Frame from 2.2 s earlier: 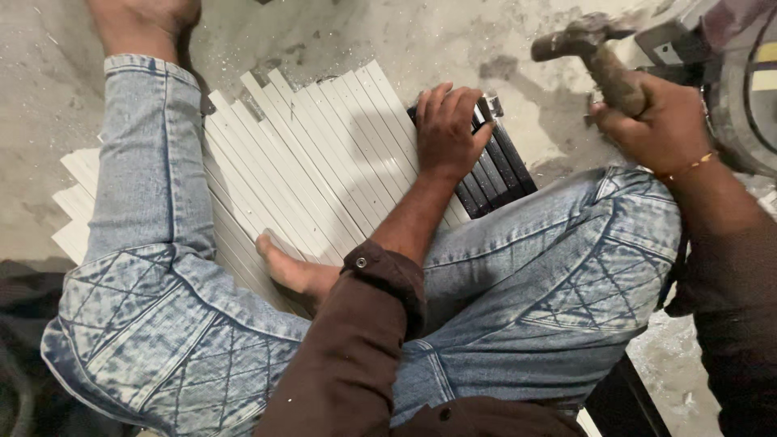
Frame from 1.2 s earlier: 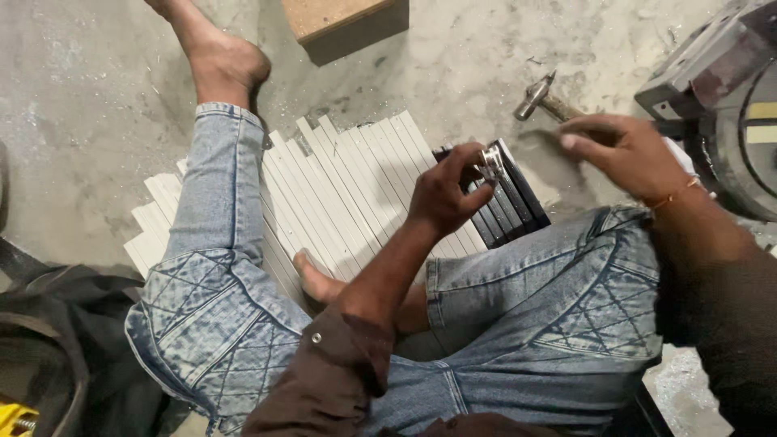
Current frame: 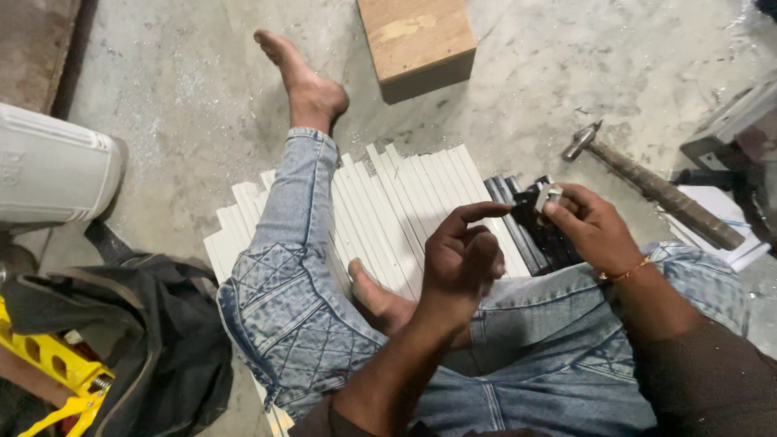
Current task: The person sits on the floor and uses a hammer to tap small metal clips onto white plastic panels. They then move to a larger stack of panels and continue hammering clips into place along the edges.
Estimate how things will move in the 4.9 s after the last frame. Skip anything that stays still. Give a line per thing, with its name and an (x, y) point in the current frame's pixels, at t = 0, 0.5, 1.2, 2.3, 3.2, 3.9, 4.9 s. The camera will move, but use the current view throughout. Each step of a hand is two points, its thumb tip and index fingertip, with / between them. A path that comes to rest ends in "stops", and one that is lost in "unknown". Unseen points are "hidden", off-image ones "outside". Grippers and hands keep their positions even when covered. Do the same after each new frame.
hammer with wooden handle: (649, 185) (649, 185) (649, 185) (623, 249) outside (372, 322) hidden
small metal clip: (546, 199) (519, 239) (489, 230) (533, 248) (436, 375) (422, 209) hidden
left hand: (499, 226)/(498, 214) (521, 255)/(514, 223) (496, 236)/(489, 226) (529, 257)/(541, 237) (445, 404)/(442, 351) (437, 235)/(419, 196) unknown
right hand: (551, 206)/(545, 191) (522, 254)/(516, 224) (568, 236)/(562, 191) (631, 275)/(636, 229) outside outside (654, 266)/(688, 260)

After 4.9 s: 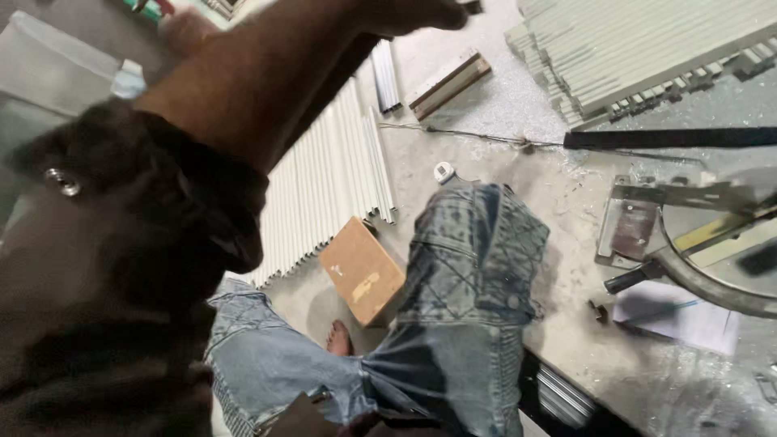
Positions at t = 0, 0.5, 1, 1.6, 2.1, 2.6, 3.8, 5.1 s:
hammer with wooden handle: hidden (206, 65) (175, 223) (276, 267) (310, 292) (310, 287) (291, 272) (291, 272)
small metal clip: hidden (230, 79) (202, 196) (288, 287) (330, 304) (332, 301) (316, 284) (292, 236)
right hand: (628, 394)/(656, 373) (577, 323)/(606, 310) (564, 257)/(589, 244) (486, 169)/(502, 160) (342, 210)/(349, 201) (348, 208)/(357, 203) (354, 204)/(365, 199) (344, 206)/(361, 188)

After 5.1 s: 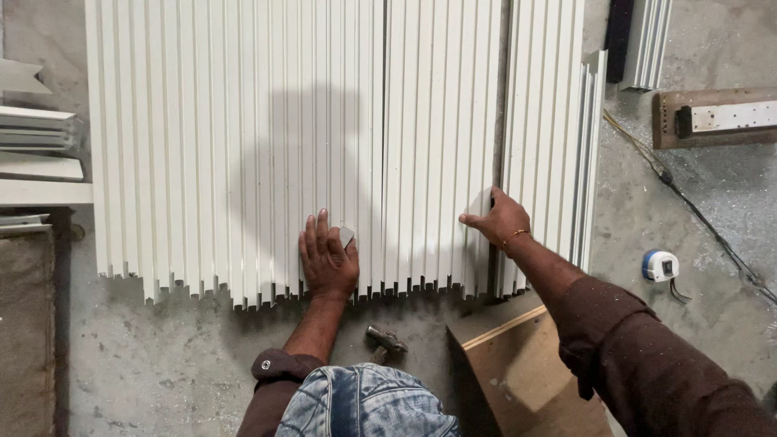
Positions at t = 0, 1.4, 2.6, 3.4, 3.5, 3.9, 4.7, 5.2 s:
right hand: (462, 222)/(492, 199) (541, 215)/(563, 199) (487, 212)/(502, 203) (507, 220)/(524, 211) (507, 223)/(528, 211) (500, 221)/(516, 215) (513, 222)/(523, 216) (512, 229)/(532, 220)

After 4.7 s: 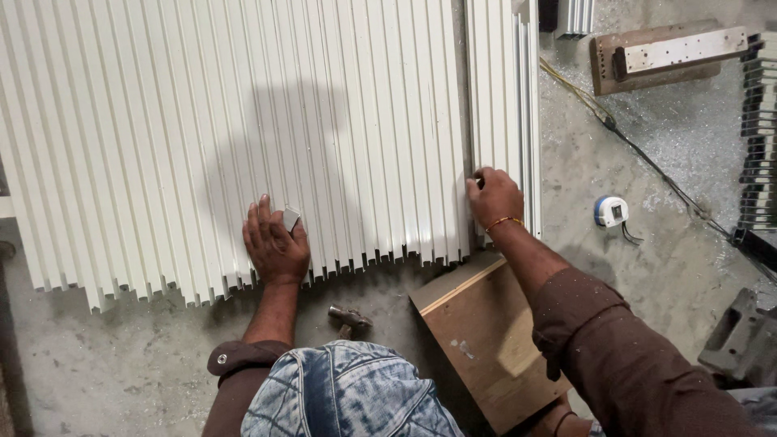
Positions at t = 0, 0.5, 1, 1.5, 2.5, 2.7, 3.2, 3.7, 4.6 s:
long white profile bar: (510, 121) (510, 121) (510, 121) (510, 121) (510, 121) (510, 121) (506, 117) (500, 122) (495, 115)
right hand: (467, 184)/(478, 177) (468, 192)/(487, 181) (466, 191)/(479, 175) (470, 192)/(476, 178) (481, 192)/(494, 177) (479, 195)/(492, 176) (485, 193)/(493, 178) (494, 203)/(512, 188) (493, 202)/(504, 177)

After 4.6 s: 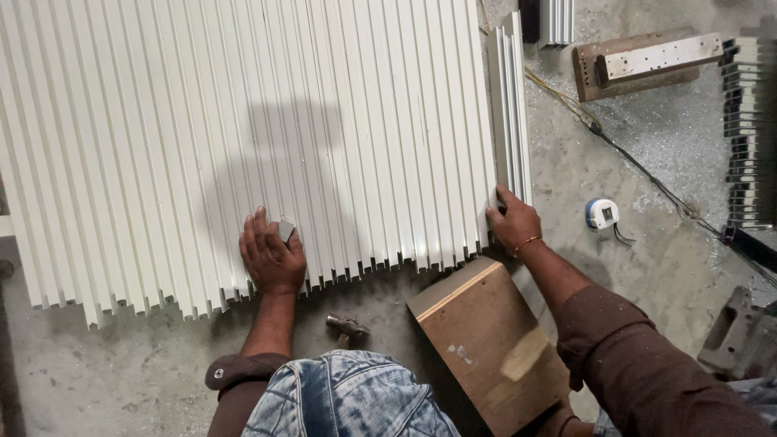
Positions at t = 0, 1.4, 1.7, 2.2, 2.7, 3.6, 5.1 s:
hammer with wooden handle: (342, 340) (342, 340) (337, 355) (345, 337) (523, 194) (473, 387) (685, 212)
small metal clip: (287, 231) outside outside outside (391, 340) (437, 288) (524, 308)
plywood box: (488, 347) (488, 347) (488, 347) (488, 347) (488, 347) (488, 347) (538, 383)
left hand: (294, 229)/(276, 216) outside outside outside outside/(379, 331) outside/(418, 282) (541, 322)/(521, 298)
right hand: (487, 208)/(496, 183) (439, 259)/(425, 245) (363, 369)/(332, 325) (340, 368)/(342, 330) (587, 233)/(562, 140) outside/(545, 421) outside

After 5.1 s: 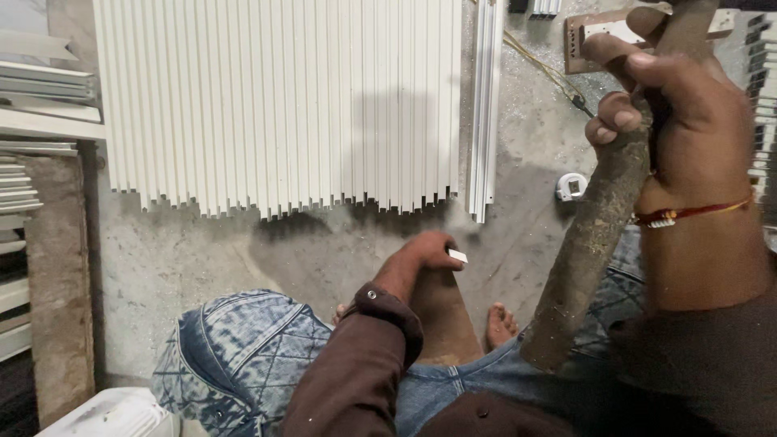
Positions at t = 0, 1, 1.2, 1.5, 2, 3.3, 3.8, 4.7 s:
hammer with wooden handle: (613, 182) (482, 180) (374, 177) (295, 169) (200, 185) (526, 138) (555, 177) (541, 194)
small metal clip: (456, 256) (430, 128) (411, 119) (372, 114) (322, 95) (488, 150) (463, 200) (465, 202)
plywood box: (443, 313) (426, 317) stops
left hand: (466, 268)/(460, 249) (419, 148)/(431, 126) (407, 139)/(418, 116) (367, 133)/(369, 99) (312, 98)/(338, 79) (485, 168)/(482, 135) (457, 213)/(461, 188) (456, 208)/(463, 189)
right hand: (652, 66)/(647, 32) (489, 112)/(506, 76) (422, 127)/(442, 75) (381, 124)/(403, 81) (319, 110)/(340, 81) (505, 150)/(503, 134) (538, 193)/(546, 169) (531, 208)/(537, 190)

